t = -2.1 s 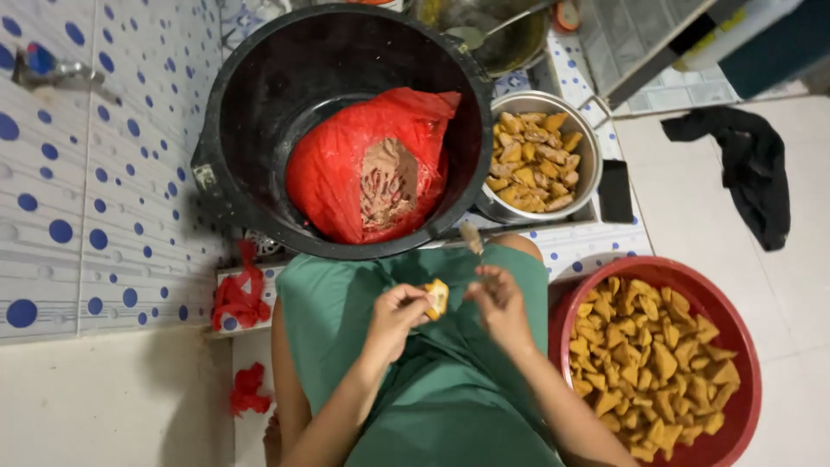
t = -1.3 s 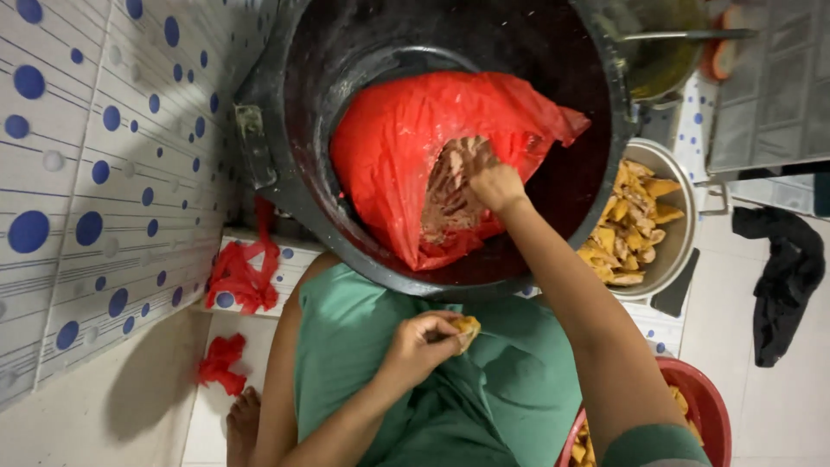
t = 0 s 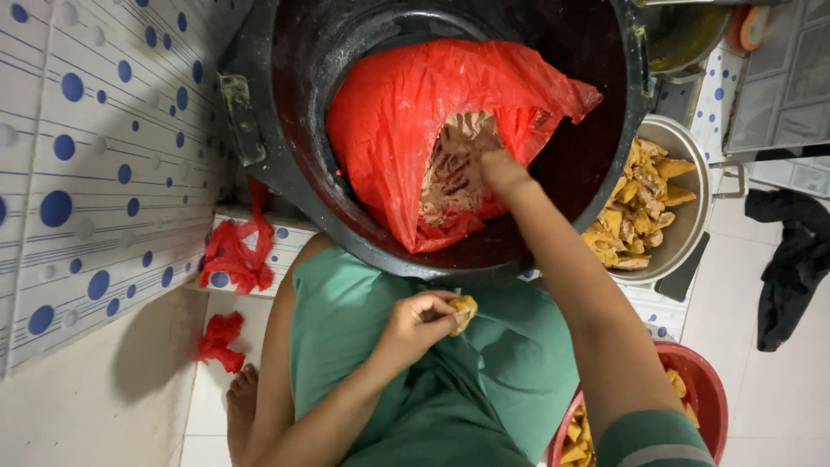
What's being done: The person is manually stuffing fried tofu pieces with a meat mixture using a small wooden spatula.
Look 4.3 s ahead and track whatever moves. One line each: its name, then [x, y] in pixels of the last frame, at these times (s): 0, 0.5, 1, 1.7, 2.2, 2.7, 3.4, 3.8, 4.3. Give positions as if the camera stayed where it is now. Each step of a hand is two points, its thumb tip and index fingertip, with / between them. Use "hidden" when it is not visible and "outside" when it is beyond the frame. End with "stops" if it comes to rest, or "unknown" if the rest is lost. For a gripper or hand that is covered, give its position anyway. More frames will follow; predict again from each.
small wooden spatula: hidden [523, 238] [519, 311] [513, 323] [569, 319] [528, 331] [529, 340] stops
fried tofu piece: [462, 311] [444, 281] [479, 301] [476, 301] [456, 268] [478, 295] [482, 294] [471, 276] [486, 299]
left hand: [460, 321]/[456, 312] [437, 287]/[434, 281] [474, 296]/[468, 299] [458, 294]/[464, 291] [434, 270]/[436, 267] [466, 295]/[464, 285] [484, 307]/[471, 289] [469, 288]/[457, 271] [483, 321]/[476, 300]
right hand: [486, 166]/[487, 162] [567, 272]/[545, 250] [541, 357]/[541, 337] [553, 369]/[534, 351] [588, 359]/[588, 336] [555, 360]/[538, 334] [559, 377]/[535, 354] [573, 371]/[553, 346] [568, 367]/[548, 343]

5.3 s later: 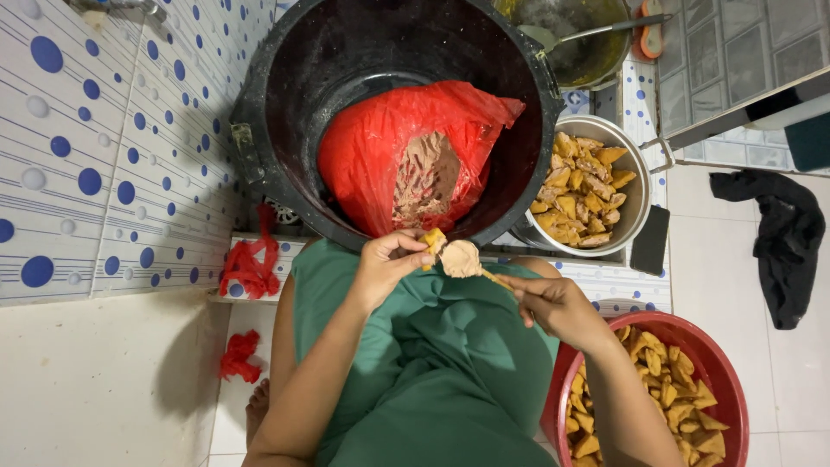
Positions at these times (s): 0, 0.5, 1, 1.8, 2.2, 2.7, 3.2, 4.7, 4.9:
small wooden spatula: [484, 272] [491, 272] [491, 250] [485, 259] [478, 266] [481, 258] [472, 267] stops
fried tofu piece: [432, 244] [429, 244] [442, 270] [436, 240] [438, 237] [437, 244] [418, 275] [422, 258] [421, 257]
left hand: [432, 258]/[425, 246] [421, 242]/[419, 236] [435, 268]/[436, 261] [433, 252]/[428, 239] [436, 253]/[437, 244] [436, 263]/[434, 251] [418, 271]/[418, 265] [421, 255]/[418, 252] [421, 253]/[418, 249]
right hand: [521, 294]/[501, 276] [530, 297]/[507, 278] [523, 285]/[505, 263] [511, 282]/[499, 267] [507, 288]/[492, 273] [507, 282]/[495, 267] [499, 289]/[486, 273] [492, 294]/[478, 273] [492, 298]/[477, 275]

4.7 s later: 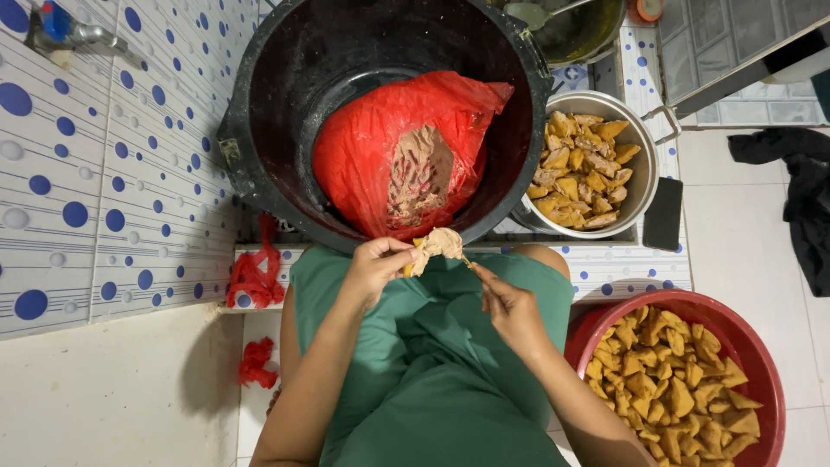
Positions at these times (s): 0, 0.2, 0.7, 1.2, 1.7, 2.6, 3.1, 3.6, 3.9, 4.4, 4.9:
small wooden spatula: [463, 258] [460, 263] [466, 303] [471, 272] [527, 240] [638, 291] [629, 300] [692, 347] [721, 396] [702, 366] [695, 360]
fried tofu piece: [416, 257] [416, 256] [411, 246] [441, 249] [451, 256] [577, 158] hidden hidden hidden hidden hidden
left hand: [415, 254]/[413, 251] [415, 252]/[413, 248] [410, 242]/[406, 238] [434, 250]/[434, 248] [441, 254]/[438, 249] [554, 173]/[571, 155] [597, 151]/[606, 124] [512, 215]/[526, 199] [437, 248]/[448, 230] [446, 269]/[451, 253] [525, 327]/[529, 317]
right hand: [489, 289]/[473, 268] [489, 292]/[471, 271] [500, 316]/[479, 306] [491, 297]/[482, 278] [537, 273]/[532, 250] [630, 311]/[622, 302] [620, 318]/[615, 309] [670, 358]/[670, 356] [686, 395]/[693, 401] [686, 375]/[682, 373] [632, 360]/[646, 353]

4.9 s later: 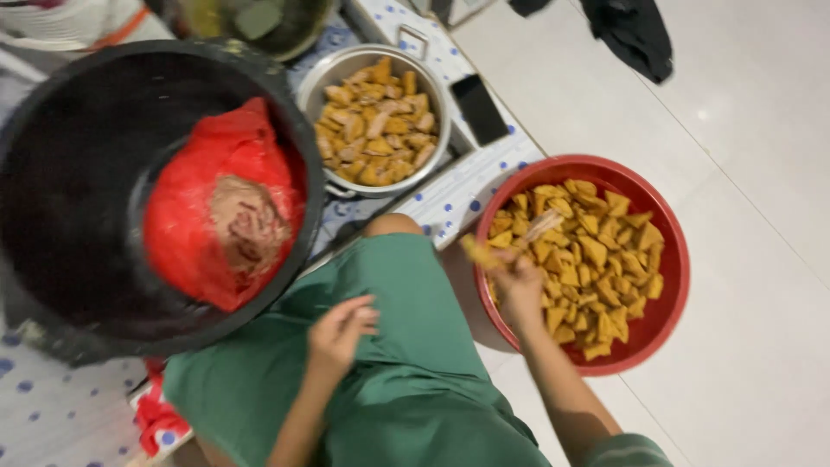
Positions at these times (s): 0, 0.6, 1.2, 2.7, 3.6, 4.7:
small wooden spatula: [532, 236] [385, 315] [371, 327] [353, 349] [357, 345] [349, 365]
fried tofu piece: [480, 253] [356, 350] [350, 378] [321, 356] [310, 360] [300, 370]
left hand: [363, 314]/[369, 300] [357, 351]/[347, 328] [362, 391]/[342, 357] [310, 360]/[315, 350] [287, 373]/[301, 361] [289, 377]/[288, 359]
right hand: [488, 270]/[493, 257] [365, 364]/[364, 348] [348, 388]/[357, 366] [375, 364]/[355, 352] [396, 347]/[363, 341] [387, 371]/[368, 362]

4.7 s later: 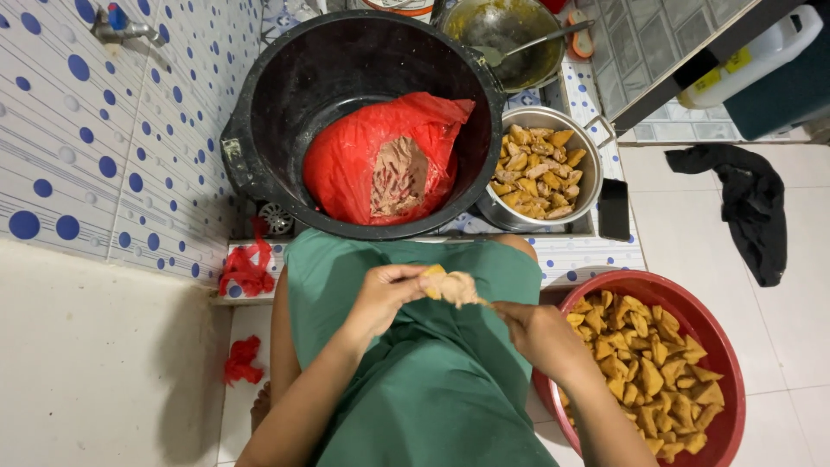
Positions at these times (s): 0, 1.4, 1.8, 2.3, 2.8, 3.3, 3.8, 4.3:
small wooden spatula: [477, 300] [457, 267] [448, 272] [471, 288] [456, 302] [461, 284] [468, 289] [486, 249]
fried tofu piece: [434, 282] [448, 278] [436, 297] [428, 278] [430, 278] [424, 281] [421, 267] [448, 307]
left hand: [427, 280]/[427, 269] [447, 287]/[445, 275] [428, 292]/[433, 289] [421, 283]/[424, 266] [431, 288]/[429, 271] [423, 279]/[427, 265] [415, 268]/[418, 255] [442, 304]/[448, 294]
right hand: [509, 320]/[492, 307] [468, 310]/[466, 283] [477, 306]/[461, 284] [494, 313]/[481, 303] [481, 321]/[467, 310] [486, 305]/[474, 293] [500, 308]/[482, 298] [503, 276]/[495, 263]

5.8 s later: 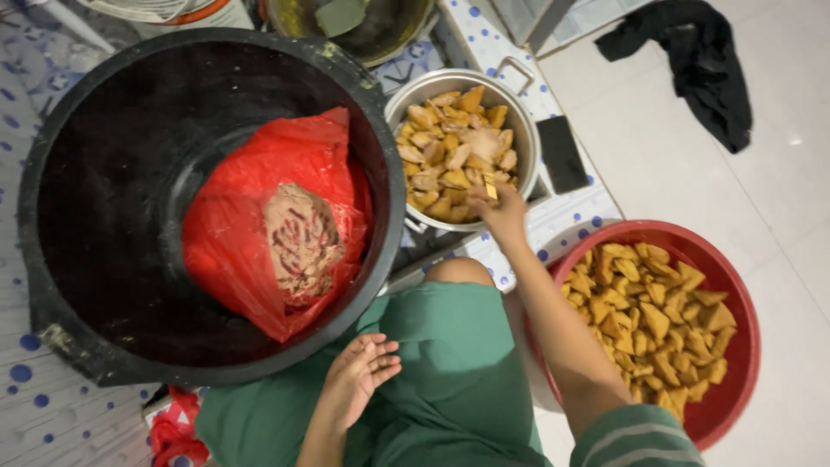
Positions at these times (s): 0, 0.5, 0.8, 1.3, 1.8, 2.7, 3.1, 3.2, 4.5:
small wooden spatula: [488, 175] [650, 297] [624, 288] [628, 286] [495, 346] [440, 367] [437, 356] [437, 354] [431, 393]
fried tofu piece: hidden hidden [608, 309] [596, 290] [458, 361] [410, 424] [407, 416] [406, 409] [400, 411]
left hand: [370, 341]/[384, 338] [354, 337]/[368, 331] [352, 337]/[366, 332] [361, 348]/[370, 340] [443, 385]/[436, 358] [424, 461]/[409, 409] [398, 425]/[406, 396] [397, 429]/[401, 390] [394, 418]/[392, 406]
right hand: [473, 200]/[475, 192] [630, 327]/[636, 323] [600, 311]/[612, 312] [596, 298]/[608, 309] [464, 374]/[492, 378] [414, 430]/[444, 409] [421, 412]/[440, 401] [425, 405]/[441, 398] [448, 417]/[431, 402]

